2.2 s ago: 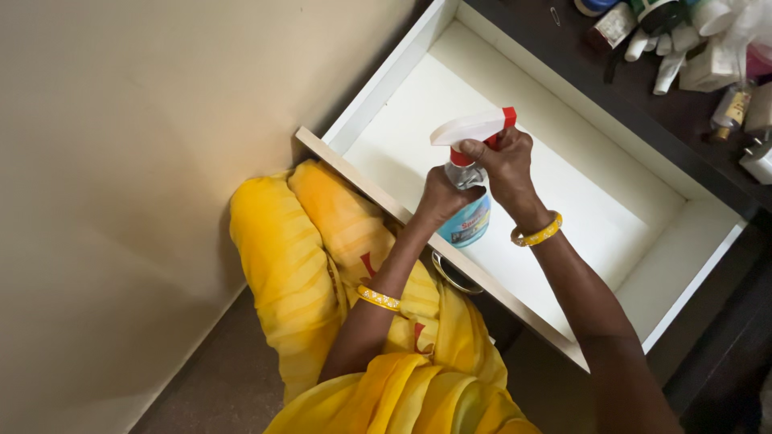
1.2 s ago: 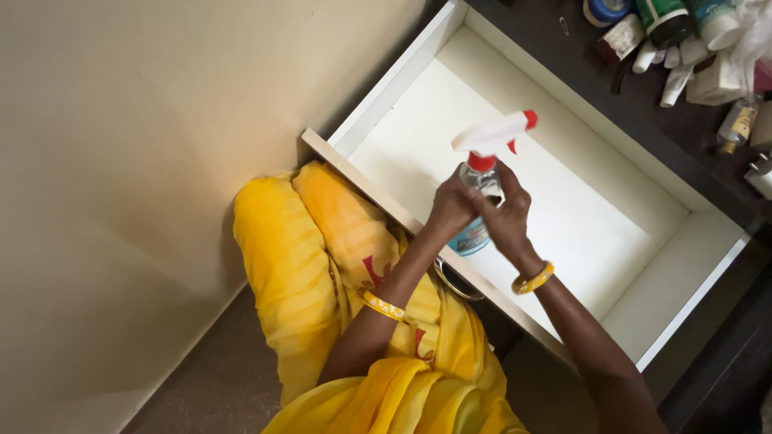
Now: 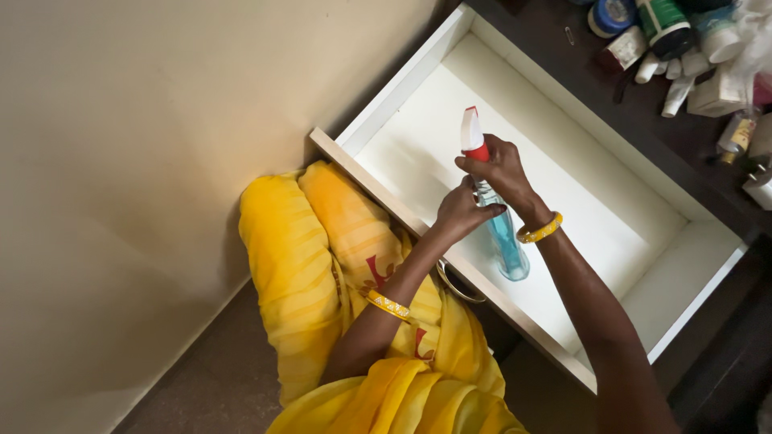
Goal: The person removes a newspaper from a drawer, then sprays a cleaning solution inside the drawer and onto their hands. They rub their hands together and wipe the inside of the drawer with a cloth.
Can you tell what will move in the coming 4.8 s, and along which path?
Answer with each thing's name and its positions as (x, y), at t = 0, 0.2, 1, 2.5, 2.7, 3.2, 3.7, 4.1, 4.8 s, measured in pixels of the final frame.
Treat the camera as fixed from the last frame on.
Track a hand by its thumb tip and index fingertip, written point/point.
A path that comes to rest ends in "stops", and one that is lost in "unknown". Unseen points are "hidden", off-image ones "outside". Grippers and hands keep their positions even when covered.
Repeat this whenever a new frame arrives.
left hand: (504, 211)/(483, 180) (506, 211)/(486, 184) (507, 214)/(484, 185) (465, 184)/(460, 159) (468, 184)/(461, 159) (477, 183)/(468, 159) (484, 191)/(474, 165) (488, 194)/(473, 164) (497, 209)/(495, 149)
right hand: (463, 162)/(470, 155) (464, 160)/(473, 158) (464, 160)/(468, 155) (497, 131)/(501, 109) (491, 131)/(500, 101) (498, 137)/(495, 116) (501, 126)/(508, 105) (496, 129)/(500, 111) (504, 172)/(502, 137)

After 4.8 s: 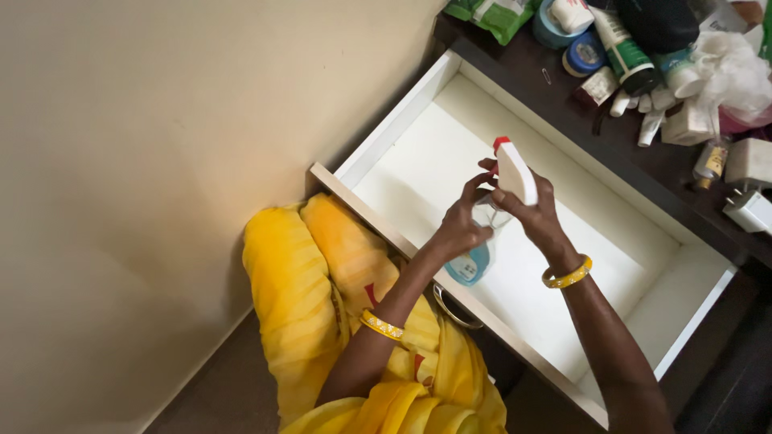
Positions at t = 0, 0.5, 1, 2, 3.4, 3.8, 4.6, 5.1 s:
spray bottle of blue cleaner: (489, 217) (489, 224) (500, 230) (497, 232) (485, 224) (486, 226) (490, 234) (493, 251)
left hand: (489, 230)/(485, 175) (505, 234)/(488, 197) (519, 240)/(508, 215) (493, 202)/(490, 200) (501, 237)/(458, 195) (506, 240)/(462, 194) (473, 215)/(452, 188) (459, 178)/(469, 178)
right hand: (493, 194)/(491, 163) (507, 202)/(508, 171) (491, 200)/(505, 194) (509, 199)/(520, 205) (461, 186)/(465, 188) (460, 181)/(462, 181) (472, 195)/(470, 172) (476, 230)/(466, 206)

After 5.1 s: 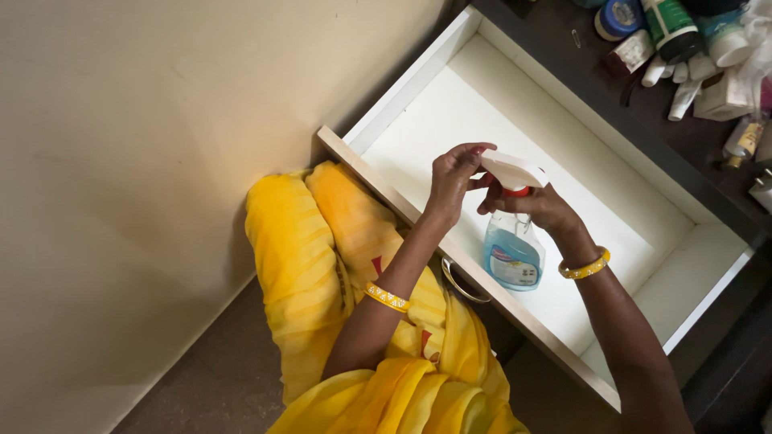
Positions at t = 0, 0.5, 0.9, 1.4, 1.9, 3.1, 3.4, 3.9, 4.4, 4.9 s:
spray bottle of blue cleaner: (513, 229) (518, 237) (518, 239) (510, 219) (505, 217) (507, 211) (513, 202) (524, 202) (504, 214) (507, 221)
left hand: (479, 150)/(489, 150) (496, 164)/(506, 163) (506, 172)/(517, 168) (459, 183)/(436, 146) (458, 186)/(439, 148) (532, 230)/(492, 162) (525, 224)/(498, 157) (519, 233)/(492, 163) (519, 157)/(536, 157) (524, 174)/(537, 172)
right hand: (496, 206)/(486, 180) (511, 216)/(495, 189) (522, 223)/(503, 197) (492, 181)/(495, 146) (492, 166)/(494, 150) (488, 169)/(497, 153) (499, 182)/(514, 158) (536, 202)/(519, 166) (512, 206)/(504, 183) (509, 216)/(509, 198)

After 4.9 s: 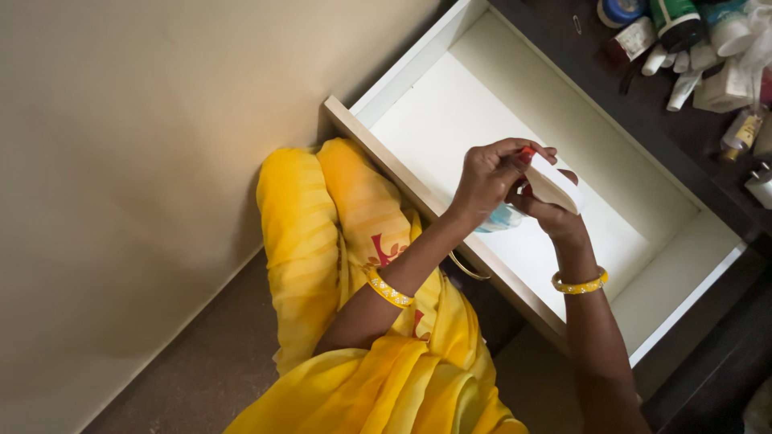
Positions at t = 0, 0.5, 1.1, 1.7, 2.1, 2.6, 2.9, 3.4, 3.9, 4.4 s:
spray bottle of blue cleaner: (514, 203) (508, 207) (504, 207) (507, 186) (510, 188) (516, 193) (513, 202) (521, 203) (537, 203) (523, 192)
left hand: (532, 154)/(545, 152) (532, 150)/(518, 153) (542, 134)/(515, 171) (478, 171)/(466, 141) (457, 155)/(422, 125) (473, 163)/(446, 122) (475, 166)/(454, 126) (477, 166)/(457, 127) (480, 167)/(469, 132) (545, 206)/(518, 154)
right hand: (516, 199)/(516, 180) (509, 203)/(513, 187) (508, 203)/(504, 185) (498, 159)/(498, 137) (483, 139)/(490, 123) (490, 143)/(495, 127) (489, 155)/(493, 130) (504, 157)/(508, 131) (527, 155)/(528, 135) (503, 159)/(528, 138)

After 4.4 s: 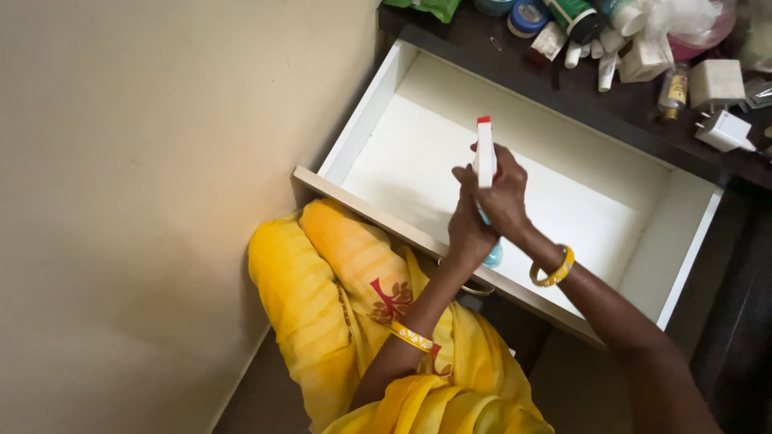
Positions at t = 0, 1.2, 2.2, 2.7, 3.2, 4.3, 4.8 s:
spray bottle of blue cleaner: (486, 203) (470, 212) (471, 218) (473, 218) (474, 218) (483, 216) (483, 216)
left hand: (510, 210)/(474, 169) (484, 213)/(481, 196) (474, 206)/(475, 197) (484, 216)/(485, 203) (490, 227)/(490, 206) (503, 223)/(490, 202) (497, 223)/(486, 200)
right hand: (459, 177)/(478, 153) (466, 176)/(476, 156) (444, 171)/(462, 152) (460, 167)/(466, 151) (476, 169)/(472, 160) (461, 205)/(468, 164) (454, 190)/(466, 181)

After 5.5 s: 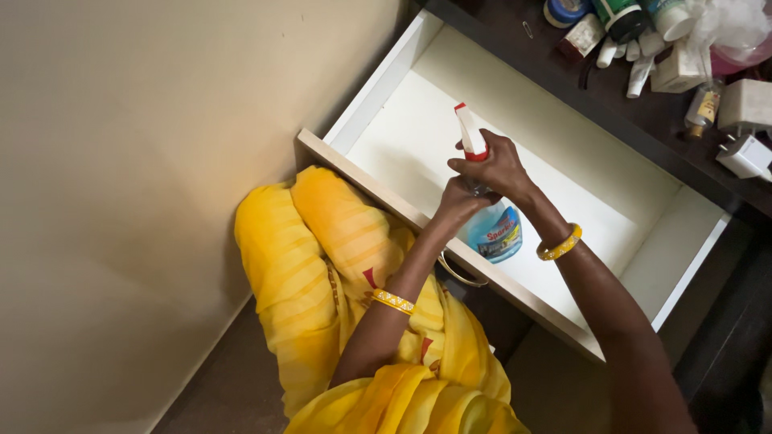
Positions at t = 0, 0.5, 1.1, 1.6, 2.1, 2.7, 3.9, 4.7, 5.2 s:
spray bottle of blue cleaner: (486, 198) (496, 202) (506, 208) (496, 212) (517, 202) (503, 195) (491, 185) (480, 189) (481, 193)
left hand: (497, 198)/(492, 182) (506, 214)/(501, 192) (430, 124)/(458, 95) (426, 104)/(483, 81) (497, 194)/(484, 155) (516, 213)/(495, 148) (504, 187)/(481, 139) (495, 179)/(490, 179) (494, 182)/(491, 182)
right hand: (455, 167)/(465, 154) (475, 182)/(470, 155) (483, 191)/(486, 175) (467, 197)/(468, 179) (510, 176)/(516, 152) (496, 189)/(528, 156) (553, 155)/(525, 155) (546, 170)/(524, 175) (545, 172)/(534, 187)

